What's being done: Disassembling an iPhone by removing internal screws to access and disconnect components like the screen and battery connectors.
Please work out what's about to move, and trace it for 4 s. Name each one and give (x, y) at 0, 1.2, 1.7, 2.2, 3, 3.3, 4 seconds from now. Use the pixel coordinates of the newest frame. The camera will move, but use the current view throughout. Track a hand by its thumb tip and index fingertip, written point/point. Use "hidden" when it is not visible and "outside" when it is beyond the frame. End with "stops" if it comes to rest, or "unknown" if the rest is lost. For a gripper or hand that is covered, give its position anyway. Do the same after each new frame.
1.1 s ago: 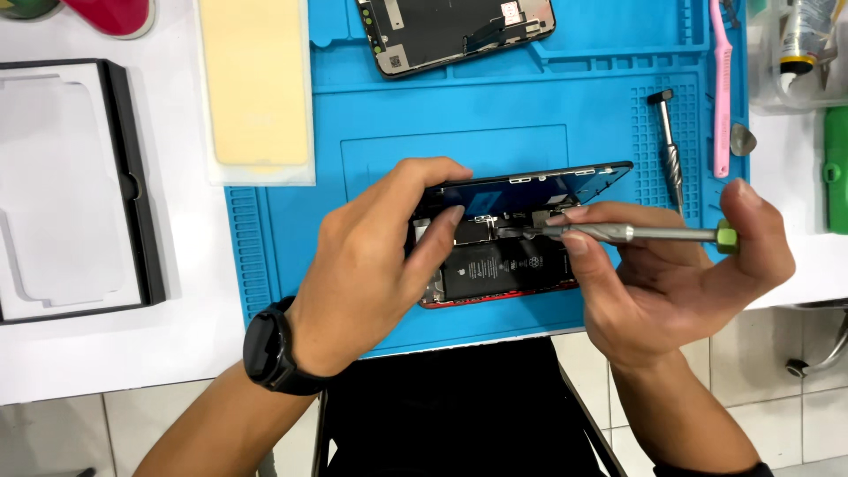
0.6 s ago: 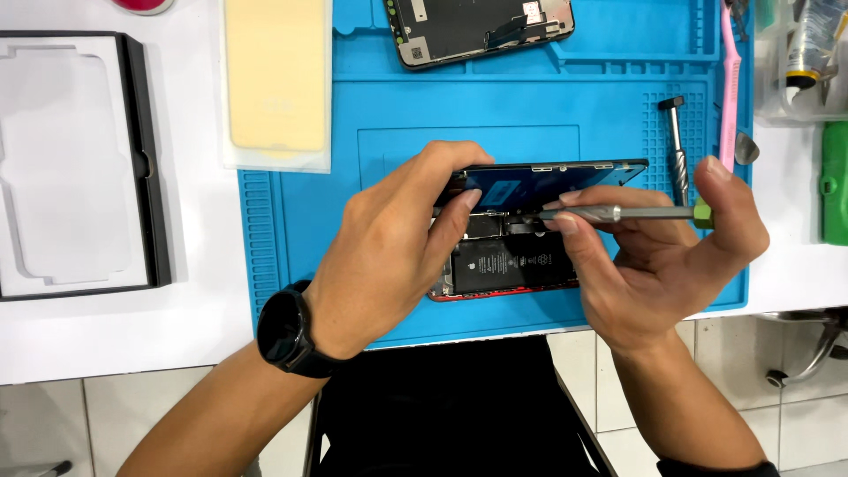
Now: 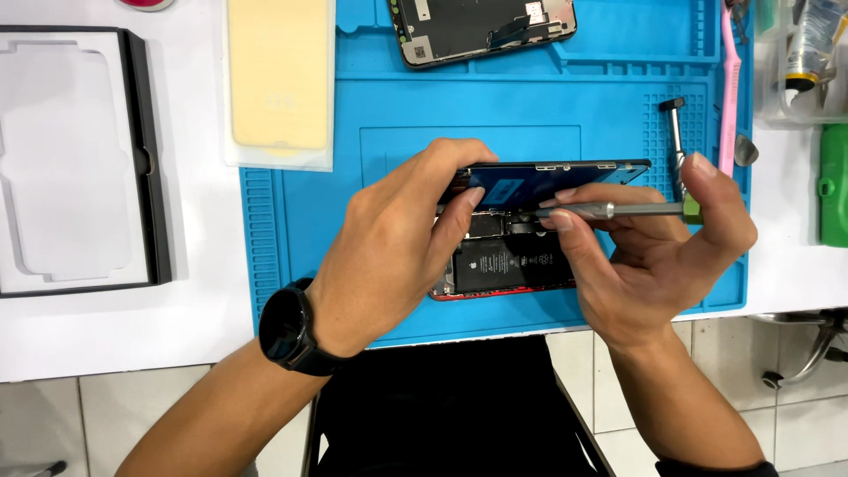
silver screwdriver with green cap: (610, 211) (589, 214) (597, 216) (725, 195) (559, 282) (537, 297) (737, 193)
left hand: (470, 190)/(485, 163) (473, 191)/(488, 166) (473, 190)/(487, 172) (477, 201)/(487, 174) (478, 200)/(485, 175) (477, 201)/(486, 177) (484, 212)/(489, 193)
right hand: (563, 202)/(674, 178) (582, 211)/(595, 179) (587, 212)/(617, 180) (735, 182)/(821, 154) (562, 291)/(547, 235) (546, 301)/(526, 244) (721, 220)/(720, 205)

